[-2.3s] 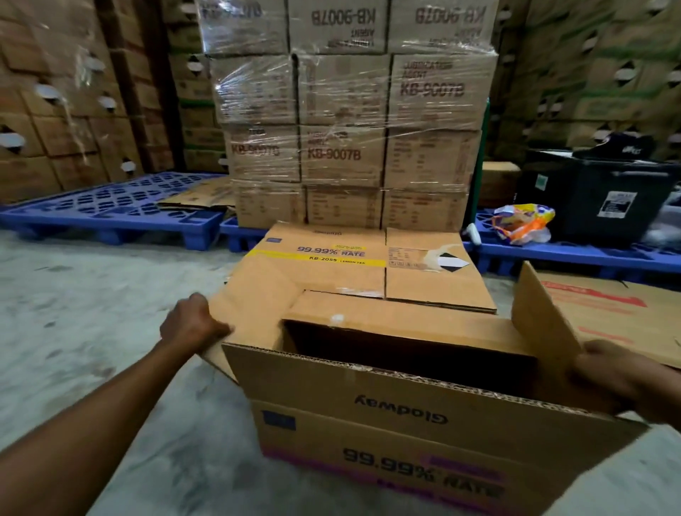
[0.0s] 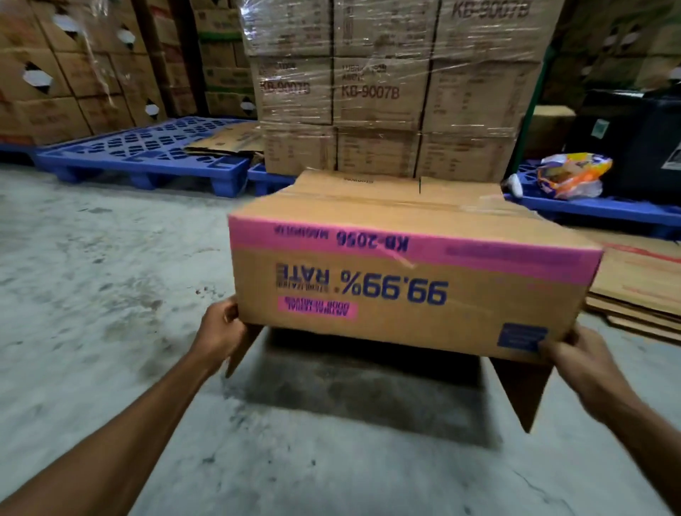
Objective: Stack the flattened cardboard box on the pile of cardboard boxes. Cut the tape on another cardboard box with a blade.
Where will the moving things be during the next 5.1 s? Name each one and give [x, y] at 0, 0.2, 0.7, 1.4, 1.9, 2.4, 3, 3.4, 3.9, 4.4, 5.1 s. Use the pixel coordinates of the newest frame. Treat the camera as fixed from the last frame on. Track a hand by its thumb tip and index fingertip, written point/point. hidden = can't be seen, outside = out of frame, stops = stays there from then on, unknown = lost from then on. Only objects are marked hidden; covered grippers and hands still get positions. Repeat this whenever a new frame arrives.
cardboard box with pink stripe: hidden [398, 296] [389, 302] [384, 295] [395, 294] [357, 326] [353, 308] [382, 320] [376, 323] [356, 330] [346, 341]
blade with white wrapped handle: hidden hidden outside outside [607, 248] [542, 289] [567, 289] [552, 284] [561, 293] [556, 343] [522, 410]

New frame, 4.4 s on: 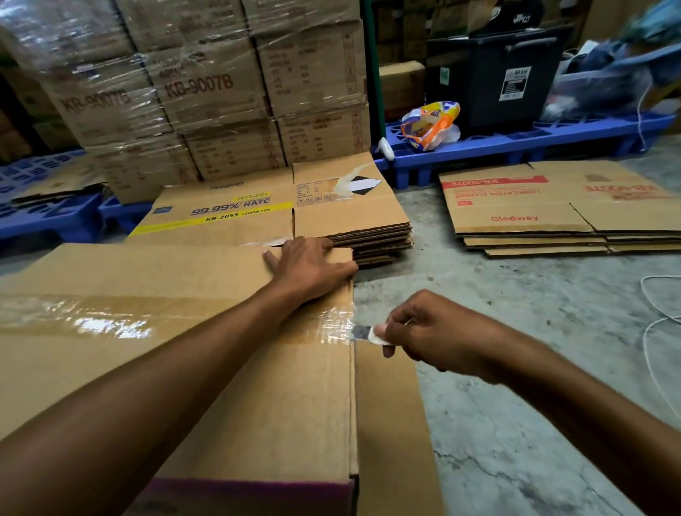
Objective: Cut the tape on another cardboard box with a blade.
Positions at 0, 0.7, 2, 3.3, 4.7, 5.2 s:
cardboard box with pink stripe: [202, 378] [200, 393] [157, 415] [177, 409] [216, 429] [200, 450]
blade with white wrapped handle: [372, 335] [375, 412] [269, 364] [362, 375] [279, 278] [225, 313]
left hand: [354, 261]/[331, 239] [365, 315]/[339, 289] [238, 326]/[258, 294] [246, 328]/[260, 299] [45, 354]/outside [57, 478]/[75, 488]
right hand: [369, 322]/[376, 356] [377, 398]/[387, 434] [294, 359]/[302, 370] [376, 361]/[369, 365] [288, 274]/[299, 293] [236, 307]/[247, 315]

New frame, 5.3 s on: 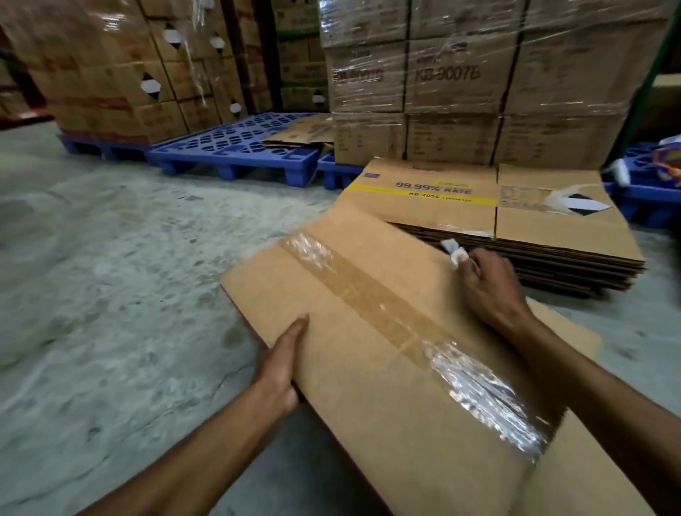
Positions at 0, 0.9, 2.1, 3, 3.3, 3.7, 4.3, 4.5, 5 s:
cardboard box with pink stripe: [399, 356] [431, 263] [413, 317] [436, 346] [443, 347] [436, 352] [448, 353] stops
blade with white wrapped handle: [456, 254] [618, 216] [633, 257] [649, 322] [616, 338] [642, 373] [654, 371] [647, 369] [638, 371]
left hand: [314, 312]/[309, 322] [402, 179]/[389, 168] [312, 216]/[283, 217] [504, 276]/[475, 264] [500, 308]/[472, 281] [530, 307]/[508, 286] [611, 330]/[541, 286] [614, 330]/[540, 292] [612, 330]/[539, 295]
right hand: [461, 253]/[462, 269] [626, 212]/[602, 245] [628, 254]/[615, 284] [654, 313]/[643, 333] [629, 336]/[621, 346] [646, 367]/[629, 386] [656, 368]/[651, 389] [653, 367]/[651, 392] [647, 367]/[639, 395]

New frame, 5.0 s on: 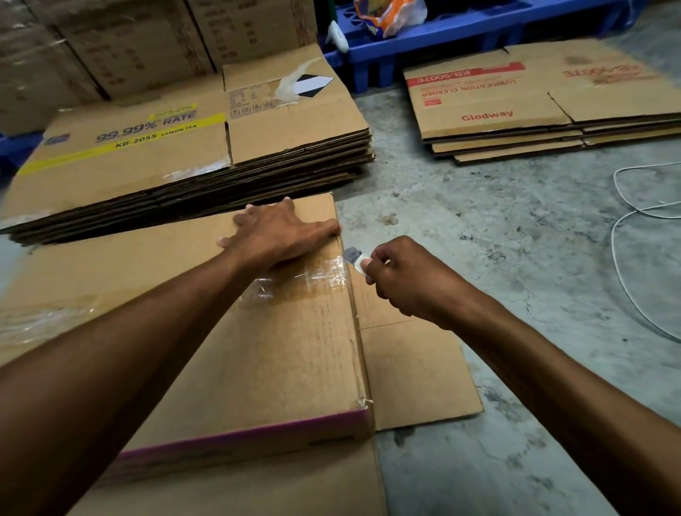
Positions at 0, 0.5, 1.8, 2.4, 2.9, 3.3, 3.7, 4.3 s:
cardboard box with pink stripe: [208, 346] [206, 351] [167, 370] [165, 372] [162, 370] [164, 366] [135, 390] [160, 351]
blade with white wrapped handle: [360, 262] [366, 286] [247, 289] [252, 288] [325, 273] [348, 266] [407, 272] outside
left hand: [341, 222]/[288, 210] [341, 228]/[289, 204] [202, 295]/[204, 256] [200, 296]/[202, 256] [199, 296]/[205, 256] [204, 295]/[208, 256] [312, 433]/[328, 310] [313, 338]/[310, 257]
right hand: [362, 255]/[370, 285] [366, 282]/[374, 312] [266, 280]/[272, 295] [268, 272]/[269, 277] [339, 252]/[332, 257] [358, 250]/[345, 245] [410, 269]/[423, 280] outside

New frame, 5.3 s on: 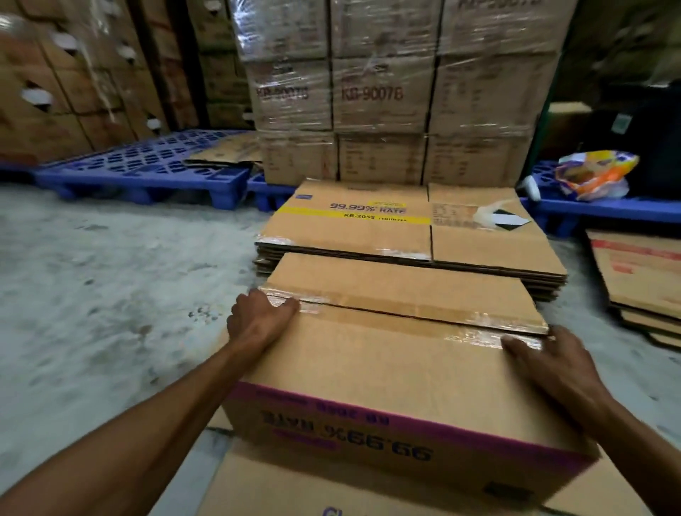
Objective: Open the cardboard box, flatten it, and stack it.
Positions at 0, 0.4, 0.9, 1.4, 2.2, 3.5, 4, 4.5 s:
cardboard box with pink stripe: [399, 378] [431, 289] [439, 284] [455, 379] [442, 411] [364, 309] [306, 419] [375, 417]
left hand: [295, 296]/[260, 296] [255, 225]/[219, 212] [243, 219]/[190, 198] [265, 303]/[275, 316] [379, 392]/[340, 342] [185, 280]/[196, 279] [122, 442]/[142, 427] [258, 488]/outside
right hand: [506, 334]/[530, 326] [591, 275]/[662, 231] [652, 229]/outside [530, 356]/[514, 330] [510, 431]/[501, 383] [609, 380]/[544, 323] [488, 500]/[452, 429] outside/[547, 459]

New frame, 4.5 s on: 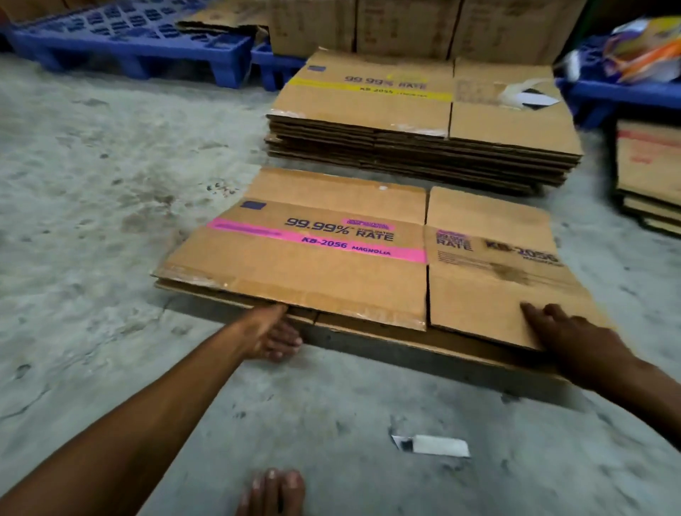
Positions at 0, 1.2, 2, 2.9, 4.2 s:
cardboard box with pink stripe: [383, 261] [381, 269] [382, 267] [384, 265] outside
left hand: [287, 308]/[298, 337] [387, 271]/[377, 245] [418, 301]/[410, 276] [325, 360]/[360, 308] outside
right hand: [540, 347]/[521, 294] [446, 283]/[453, 262] [452, 319]/[462, 309] [467, 369]/[436, 315] outside

